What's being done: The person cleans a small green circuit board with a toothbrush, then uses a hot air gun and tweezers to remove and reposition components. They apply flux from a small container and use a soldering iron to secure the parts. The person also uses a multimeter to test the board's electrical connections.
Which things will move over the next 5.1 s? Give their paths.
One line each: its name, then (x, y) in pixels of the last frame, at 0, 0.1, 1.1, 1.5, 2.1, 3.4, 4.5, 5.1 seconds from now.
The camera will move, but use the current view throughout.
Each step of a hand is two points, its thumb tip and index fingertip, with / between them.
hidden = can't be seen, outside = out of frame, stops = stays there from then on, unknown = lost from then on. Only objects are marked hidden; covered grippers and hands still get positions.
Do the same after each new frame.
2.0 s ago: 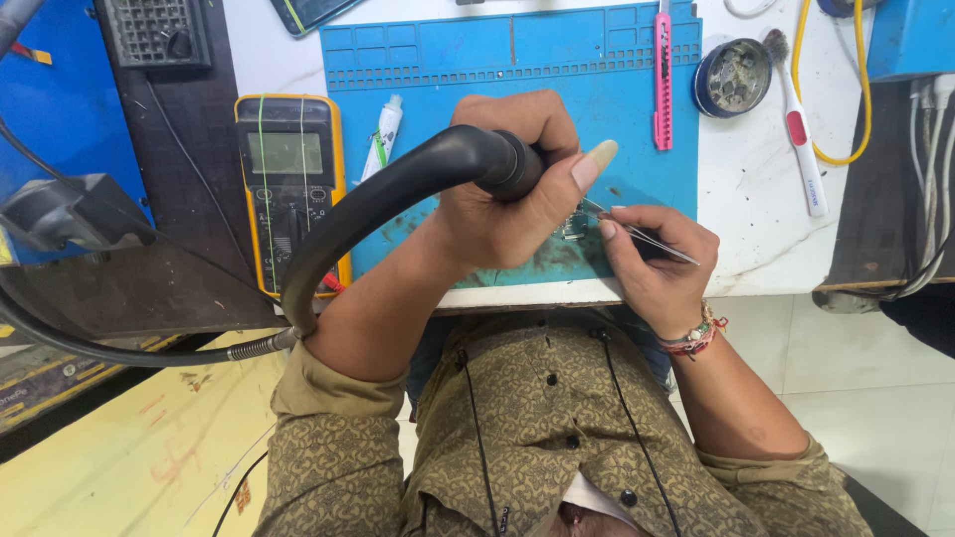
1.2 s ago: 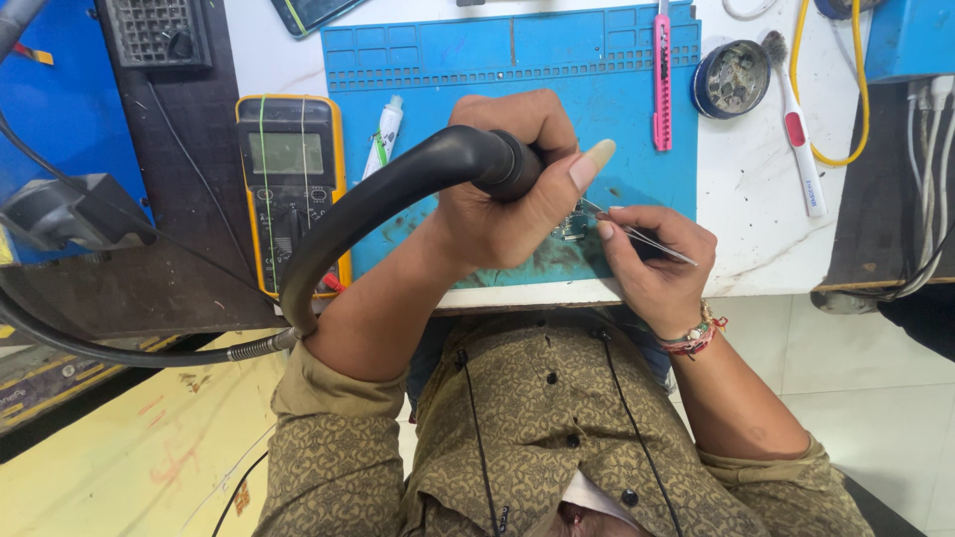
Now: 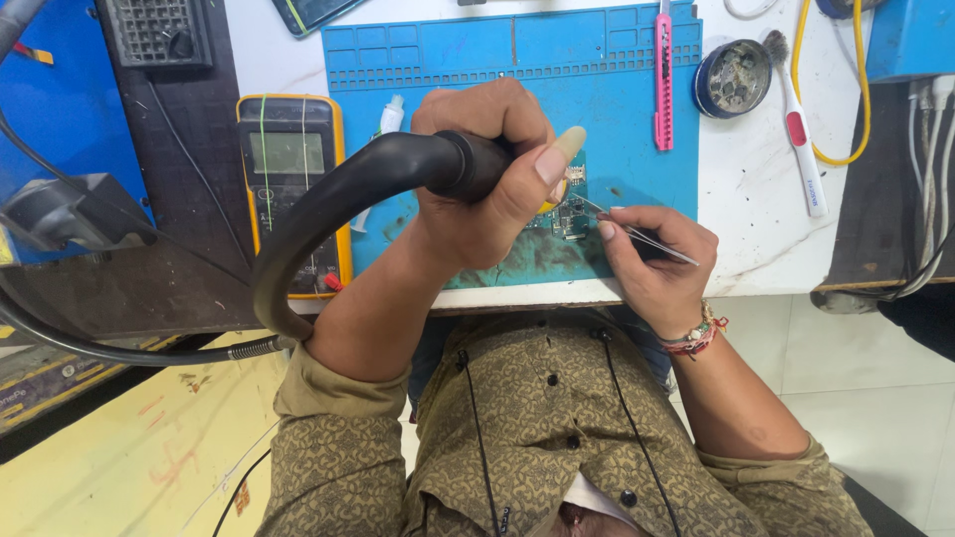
black and yellow hot air gun: (477, 167) (478, 168) outside (50, 223) (57, 238) stops
metal tweezers: (637, 233) (638, 233) (644, 266) (642, 264) (671, 238) (652, 198) stops
long green circuit board: (573, 198) (573, 198) (573, 198) (573, 198) (573, 198) (570, 197) (568, 158) (576, 191)
short grey circuit board: hidden hidden (519, 198) (519, 198) (519, 198) (508, 171) (496, 172) (496, 172)
white and pink toothbrush: (795, 125) (795, 125) (795, 125) (795, 125) (795, 125) (661, 219) (626, 201) (645, 236)
left hand: (560, 146)/(536, 173) (558, 146)/(535, 173) outside/(32, 253) (44, 300)/(117, 252) (557, 292)/(536, 285) (559, 242)/(535, 200) (565, 233)/(532, 189) (566, 232)/(539, 196)
right hand: (609, 223)/(615, 213) (610, 222)/(617, 212) (620, 225)/(625, 215) (618, 224)/(623, 214) (648, 215)/(654, 185) (681, 249)/(672, 224) (642, 221)/(636, 199) (661, 247)/(654, 227)

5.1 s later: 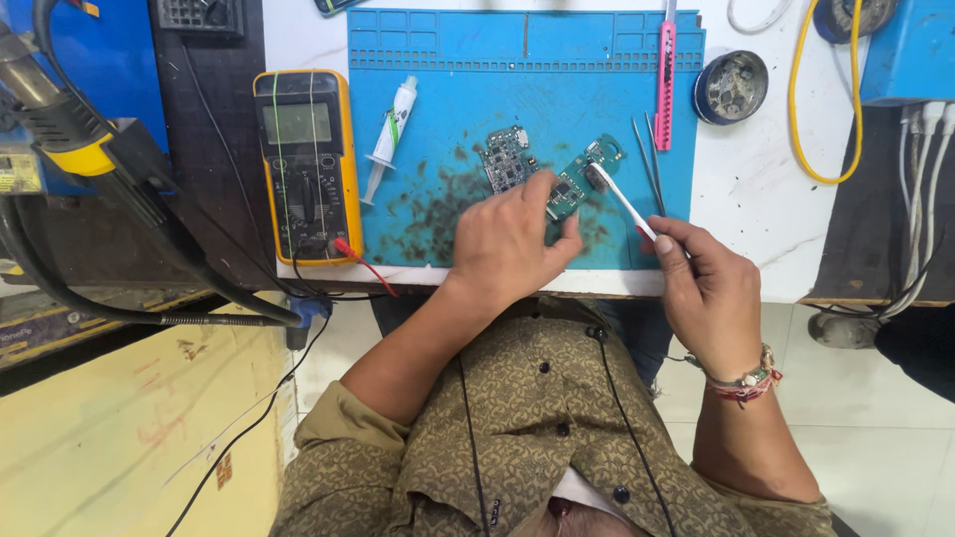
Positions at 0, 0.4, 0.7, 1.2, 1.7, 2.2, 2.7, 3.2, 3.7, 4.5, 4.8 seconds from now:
metal tweezers: (652, 170) (652, 170) (652, 170) (652, 170) (652, 170) (652, 170) (700, 152) (709, 142) stops
long green circuit board: (583, 176) (588, 187) (588, 188) (590, 187) (585, 180) (581, 182) (582, 197) stops
white and pink toothbrush: (646, 231) (649, 246) (638, 251) (619, 251) (610, 238) (638, 196) (716, 188) (680, 215) (671, 213) (670, 258) (683, 247)
left hand: (571, 221)/(548, 185) (567, 224)/(550, 181) (566, 225)/(549, 180) (569, 224)/(551, 179) (570, 221)/(546, 181) (569, 219)/(544, 180) (549, 227)/(547, 183) (556, 225)/(547, 184) stops
right hand: (661, 240)/(656, 221) (670, 256)/(659, 238) (659, 260)/(645, 241) (628, 283)/(618, 248) (619, 276)/(609, 240) (644, 215)/(646, 184) (705, 199)/(715, 164) (675, 223)/(668, 206) (669, 223)/(658, 207) (670, 264)/(658, 246) (683, 245)/(674, 227)

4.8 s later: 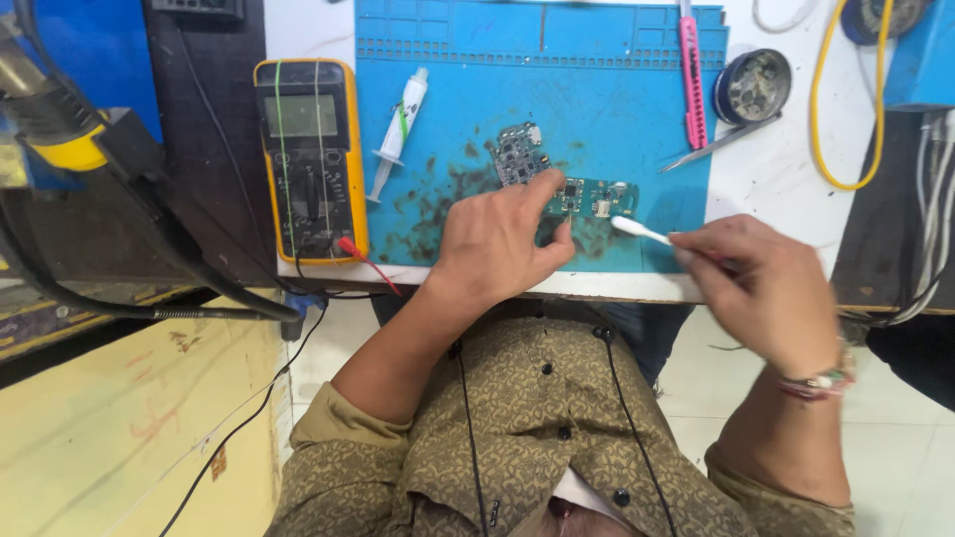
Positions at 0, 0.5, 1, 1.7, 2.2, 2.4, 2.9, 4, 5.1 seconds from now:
long green circuit board: (592, 198) (588, 200) (587, 200) (590, 195) (592, 195) (592, 193) (589, 195) (591, 198) (570, 230)
white and pink toothbrush: (692, 251) (678, 222) (686, 245) (637, 220) (640, 219) (643, 217) (633, 221) (647, 224) (630, 249)
right hand: (691, 247)/(682, 229) (668, 230)/(664, 216) (670, 246)/(666, 226) (628, 229)/(621, 210) (629, 231)/(621, 215) (628, 236)/(621, 218) (624, 226)/(619, 212) (628, 245)/(619, 227) (627, 245)/(619, 229)

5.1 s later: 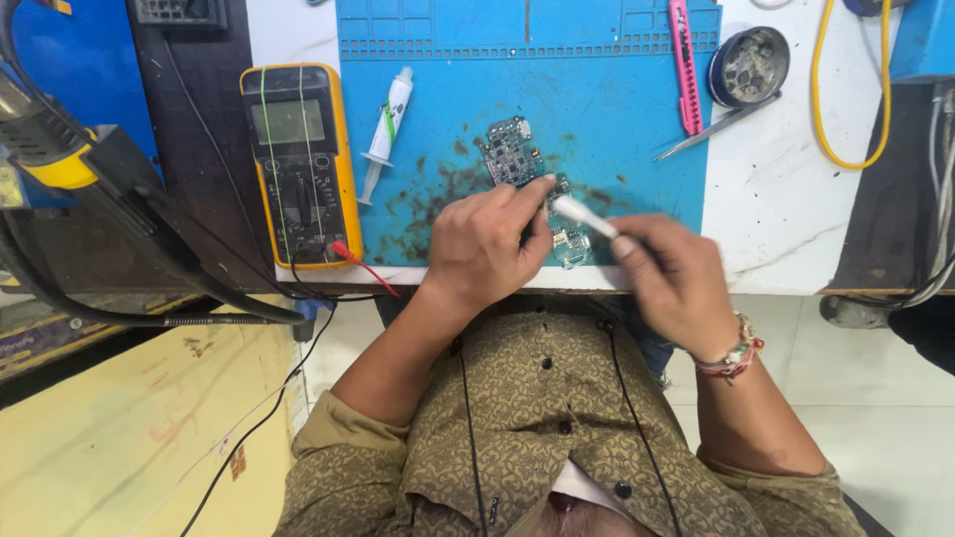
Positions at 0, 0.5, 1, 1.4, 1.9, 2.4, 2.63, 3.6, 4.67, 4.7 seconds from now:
metal tweezers: (719, 127) (719, 127) (719, 127) (719, 127) (719, 127) (719, 127) (709, 139) (664, 218) (644, 228) (644, 228)
short grey circuit board: (510, 152) (510, 152) (510, 152) (510, 152) (510, 152) (504, 138) stops
white and pink toothbrush: (630, 242) (669, 231) (627, 232) (608, 240) (817, 175) (803, 182) stops
left hand: (544, 214)/(549, 176) (564, 267)/(549, 181) (568, 274)/(555, 181) (565, 273)/(554, 183) (576, 275)/(549, 181) (576, 266)/(552, 151) (572, 268)/(556, 151) (569, 261)/(558, 157) stops
right hand: (624, 238)/(616, 221) (654, 236)/(656, 220) (620, 245)/(609, 234) (591, 251)/(589, 240) (781, 174)/(798, 166) (728, 186)/(762, 180) (675, 142)/(726, 116) (613, 231)/(632, 204) (602, 221)/(612, 208) (602, 221)/(612, 208)

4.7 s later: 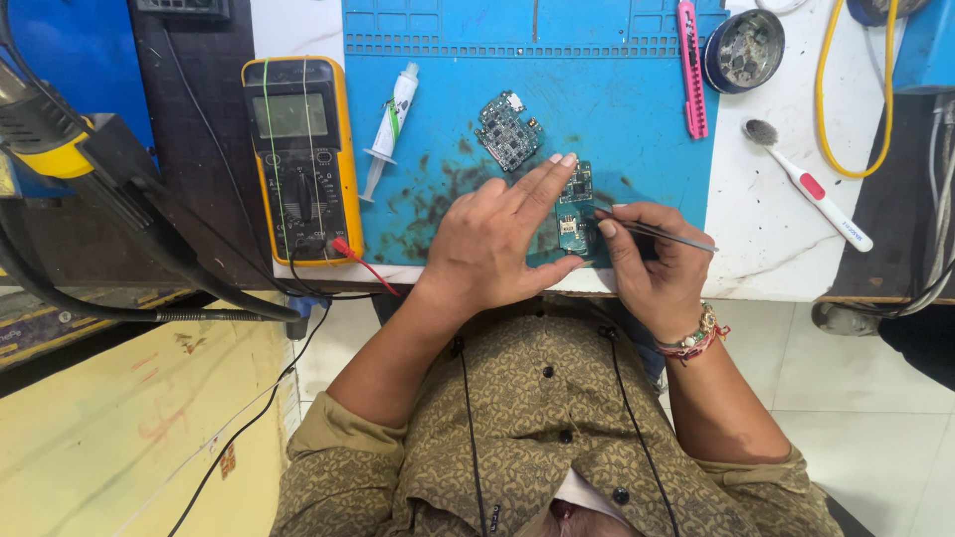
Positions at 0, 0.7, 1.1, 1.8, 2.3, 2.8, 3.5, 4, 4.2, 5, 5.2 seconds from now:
metal tweezers: (654, 231) (651, 233) (651, 234) (651, 236) (664, 232) (645, 244) (643, 243) (647, 245) (647, 261) stops
left hand: (575, 263)/(569, 155) (575, 264)/(568, 156) (575, 264)/(568, 156) (575, 262)/(569, 155) (563, 255)/(561, 161) (567, 256)/(563, 232) (566, 253)/(562, 231) (567, 255)/(563, 233) (568, 266)/(566, 244) (358, 235)/(289, 201) (350, 231)/(308, 196)
right hand: (610, 223)/(621, 210) (609, 222)/(620, 211) (608, 223)/(619, 212) (607, 223)/(618, 215) (624, 227)/(635, 209) (612, 226)/(615, 210) (611, 224)/(612, 210) (613, 228)/(616, 219) (611, 245)/(618, 239) (638, 248)/(639, 228) (626, 245)/(630, 230)

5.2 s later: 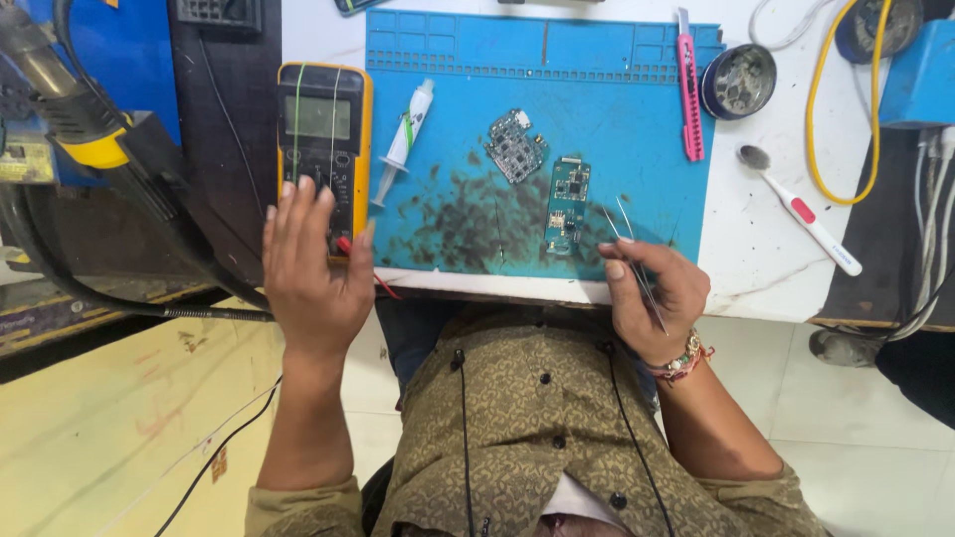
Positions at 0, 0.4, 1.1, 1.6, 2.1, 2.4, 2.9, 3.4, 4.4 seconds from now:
black and yellow hot air gun: (113, 167) (103, 178) (535, 250) (491, 258) (433, 164) (486, 144) (503, 155) (511, 146) (513, 150)
metal tweezers: (637, 267) (644, 264) (507, 257) (466, 272) (609, 218) (625, 223) (709, 225) (637, 215) (651, 214)
long green circuit board: (566, 206) (566, 206) (566, 206) (566, 206) (573, 196) (573, 208) (587, 226) (580, 212) (562, 204)
left hand: (359, 237)/(322, 203) (190, 245)/(186, 240) (473, 317)/(443, 278) (461, 359)/(423, 263) (331, 213)/(338, 188) (459, 95)/(457, 112) (499, 93)/(482, 119) (533, 102)/(515, 126) (548, 119)/(530, 140)
right hand: (618, 258)/(622, 244) (632, 259)/(624, 241) (507, 294)/(488, 272) (483, 309)/(465, 296) (549, 243)/(594, 207) (569, 245)/(603, 210) (681, 239)/(680, 220) (589, 239)/(613, 204) (631, 214)/(635, 192)

